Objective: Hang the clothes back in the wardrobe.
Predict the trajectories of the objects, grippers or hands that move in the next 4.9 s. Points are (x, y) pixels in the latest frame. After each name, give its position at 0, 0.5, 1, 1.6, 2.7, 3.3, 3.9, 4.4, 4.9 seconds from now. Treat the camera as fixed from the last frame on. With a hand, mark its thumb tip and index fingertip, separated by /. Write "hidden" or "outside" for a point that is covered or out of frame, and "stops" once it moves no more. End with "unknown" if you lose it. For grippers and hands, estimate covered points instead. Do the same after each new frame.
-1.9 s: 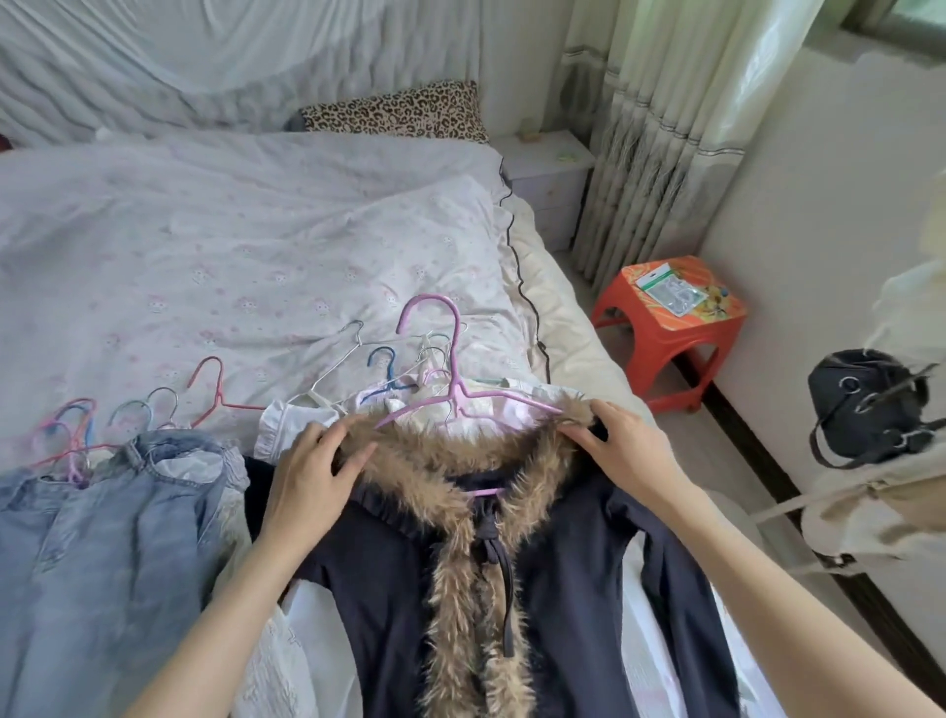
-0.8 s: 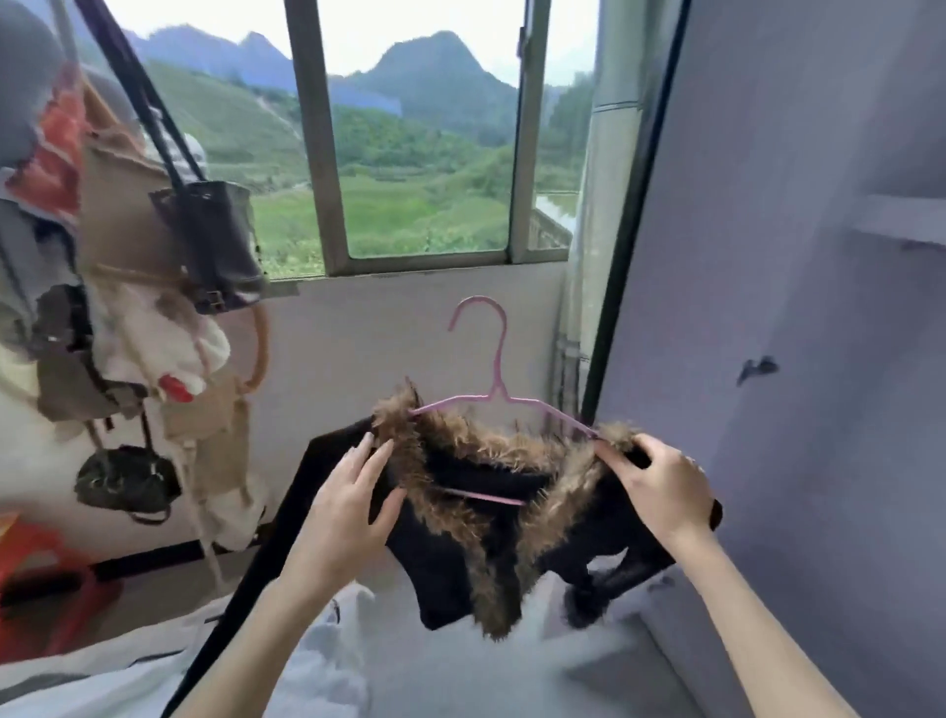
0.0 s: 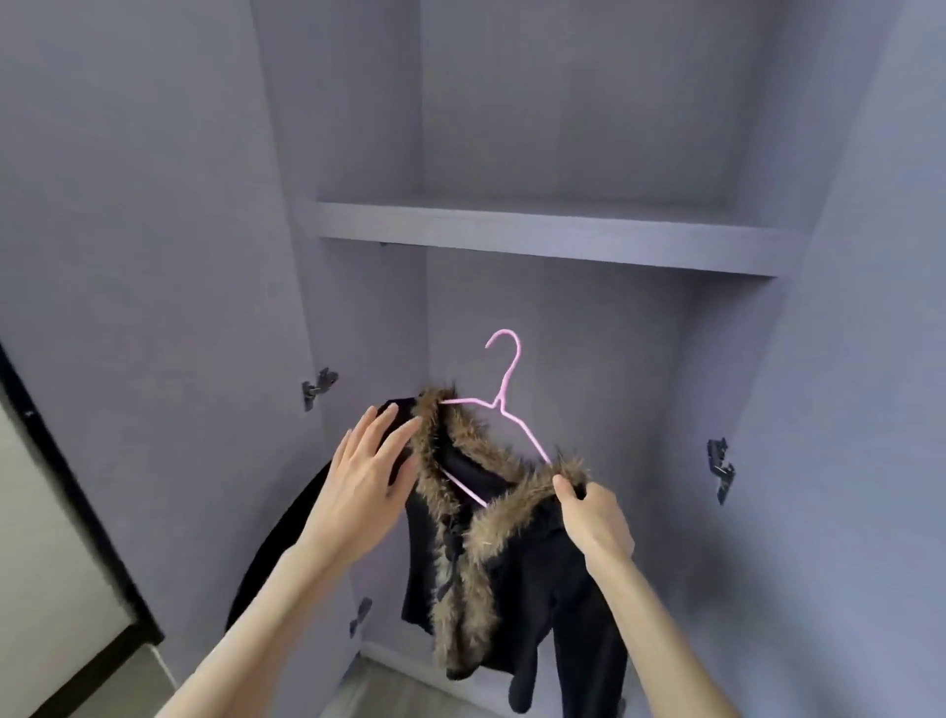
black fur-trimmed jacket on pink hanger: (503, 555) (614, 485) (665, 437) (669, 436) (675, 426) stops
left hand: (415, 456)/(417, 419) (540, 321)/(548, 274) (573, 276)/(579, 242) (564, 282)/(577, 243) (474, 484)/(474, 458) outside unknown
right hand: (563, 473)/(577, 494) (650, 420)/(640, 429) (694, 369)/(694, 376) (699, 348)/(695, 352) (541, 450)/(554, 443) (286, 705)/(278, 678) unknown

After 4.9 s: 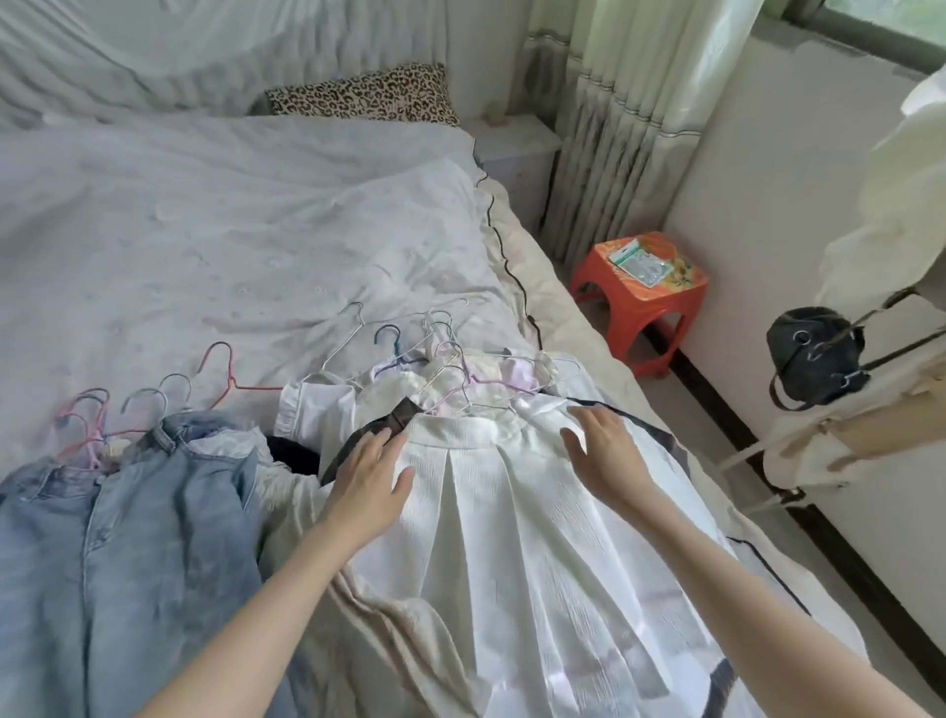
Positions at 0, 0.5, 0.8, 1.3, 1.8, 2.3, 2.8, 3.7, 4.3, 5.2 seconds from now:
white pleated skirt on hanger: (510, 555) (504, 539) (499, 537) (549, 533) outside hidden hidden hidden hidden hidden
left hand: (409, 460)/(397, 424) (408, 437)/(399, 440) (406, 457)/(393, 443) (452, 416)/(436, 423) outside unknown
right hand: (568, 439)/(574, 421) (537, 410)/(556, 417) (556, 418)/(564, 420) (695, 449)/(707, 439) outside unknown

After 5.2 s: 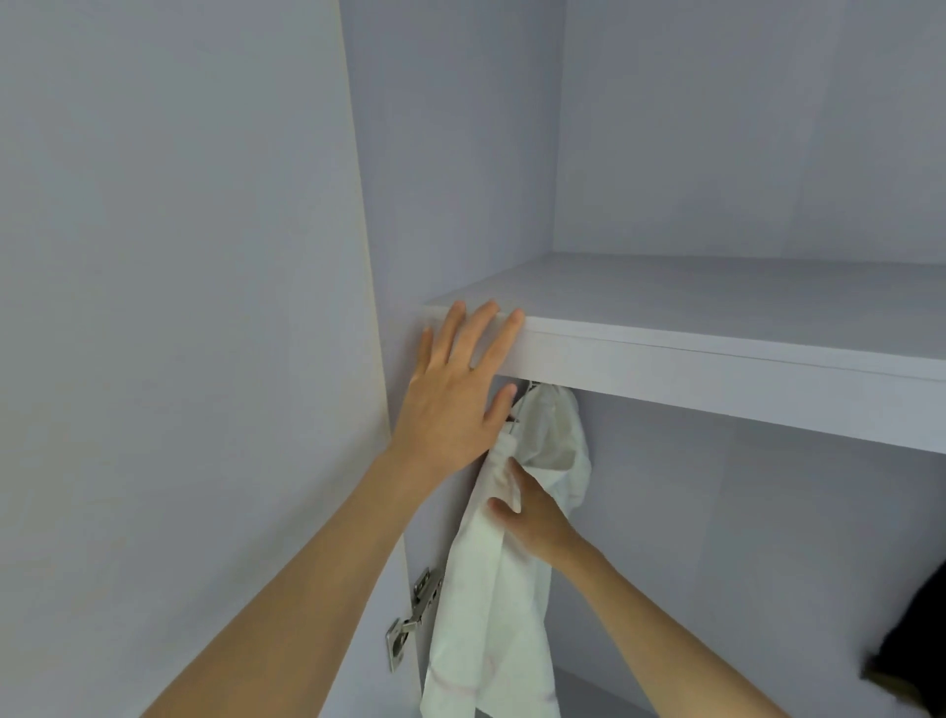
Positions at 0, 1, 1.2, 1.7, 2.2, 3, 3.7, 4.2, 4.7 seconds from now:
white pleated skirt on hanger: (500, 563) (476, 645) stops

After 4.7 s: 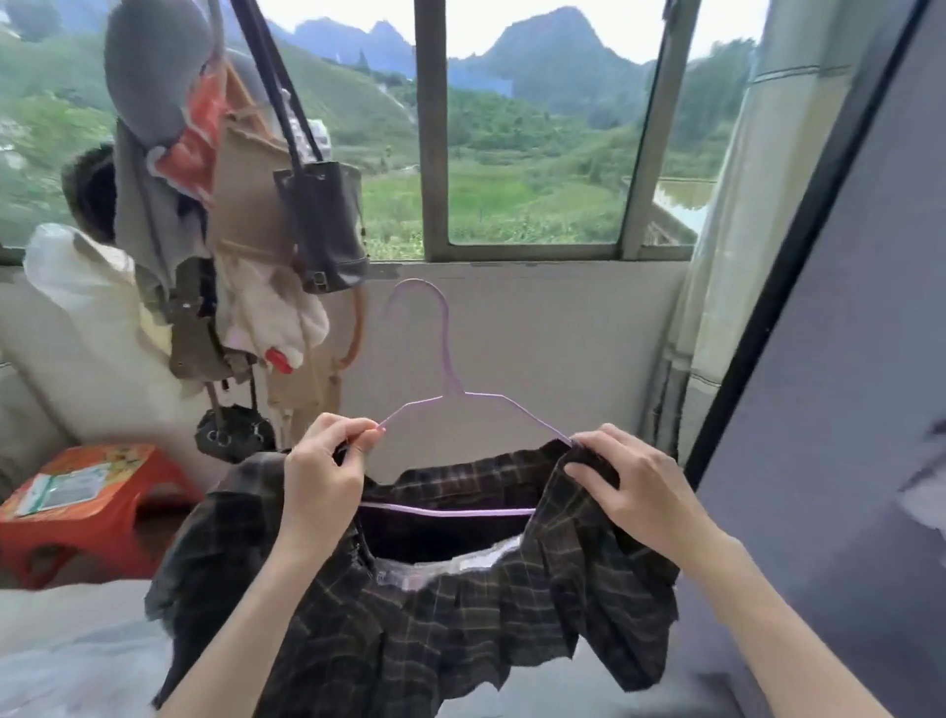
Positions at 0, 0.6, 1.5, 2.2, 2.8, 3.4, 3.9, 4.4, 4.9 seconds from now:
white pleated skirt on hanger: (925, 496) (925, 496) outside outside stops
dark plaid pleated skirt on hanger: (443, 600) outside outside outside outside outside stops
left hand: (371, 436)/(376, 431) (857, 512)/(876, 501) outside outside outside outside (861, 527)/(874, 492) (581, 635)/(552, 607) outside
right hand: (564, 465)/(567, 450) outside outside outside outside outside outside (665, 607)/(645, 558) outside

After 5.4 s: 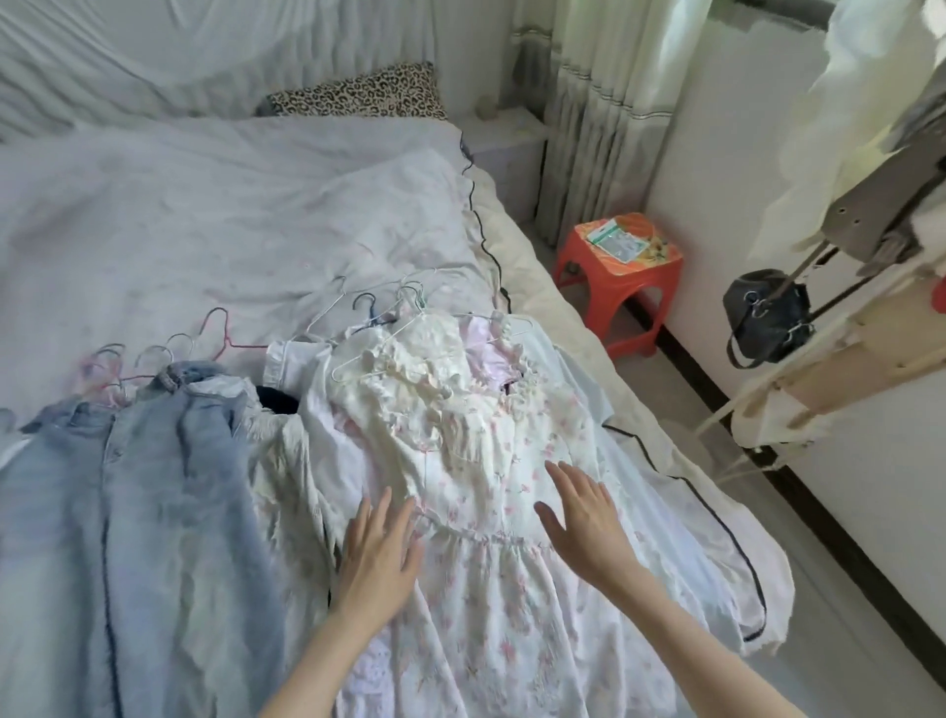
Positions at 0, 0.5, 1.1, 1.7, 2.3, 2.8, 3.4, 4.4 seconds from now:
white floral ruffled dress on hanger: (495, 533) (495, 533) (495, 496) (530, 446) outside outside hidden hidden
left hand: (417, 530)/(410, 488) (399, 383)/(389, 358) (369, 340)/(366, 337) (445, 251)/(447, 248) outside unknown
right hand: (536, 500)/(547, 461) (511, 338)/(515, 328) (495, 305)/(489, 310) (648, 232)/(644, 237) unknown

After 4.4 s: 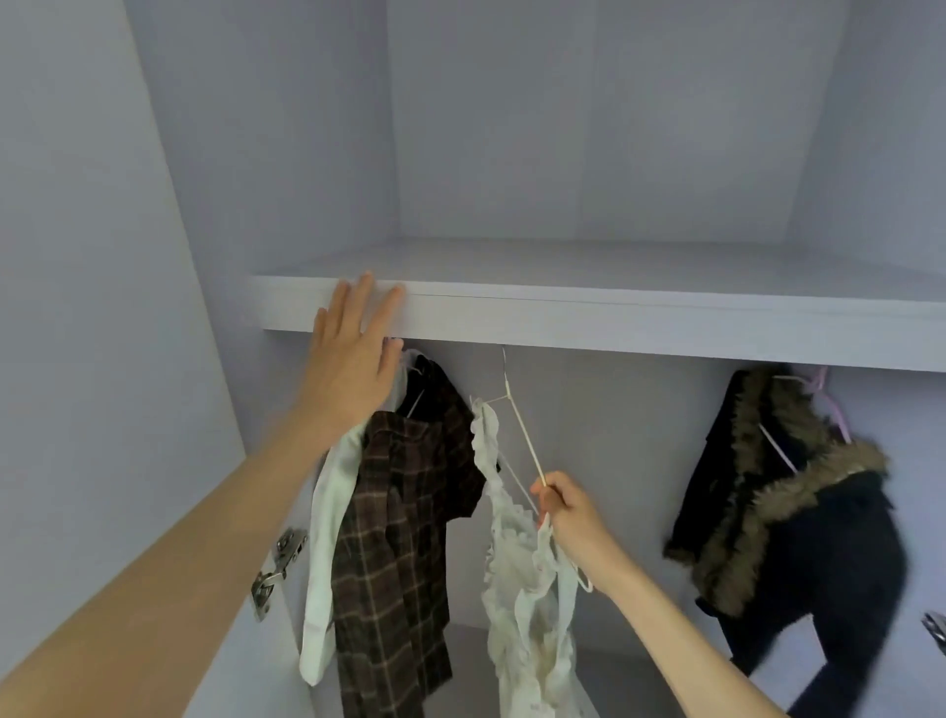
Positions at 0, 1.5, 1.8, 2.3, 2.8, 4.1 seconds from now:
white floral ruffled dress on hanger: (525, 607) (431, 545) (424, 584) (424, 584) (424, 584) hidden
left hand: (393, 336)/(391, 285) (370, 325)/(369, 273) (336, 461)/(334, 403) outside unknown
right hand: (545, 489)/(530, 499) (387, 426)/(393, 416) (375, 493)/(387, 450) outside unknown

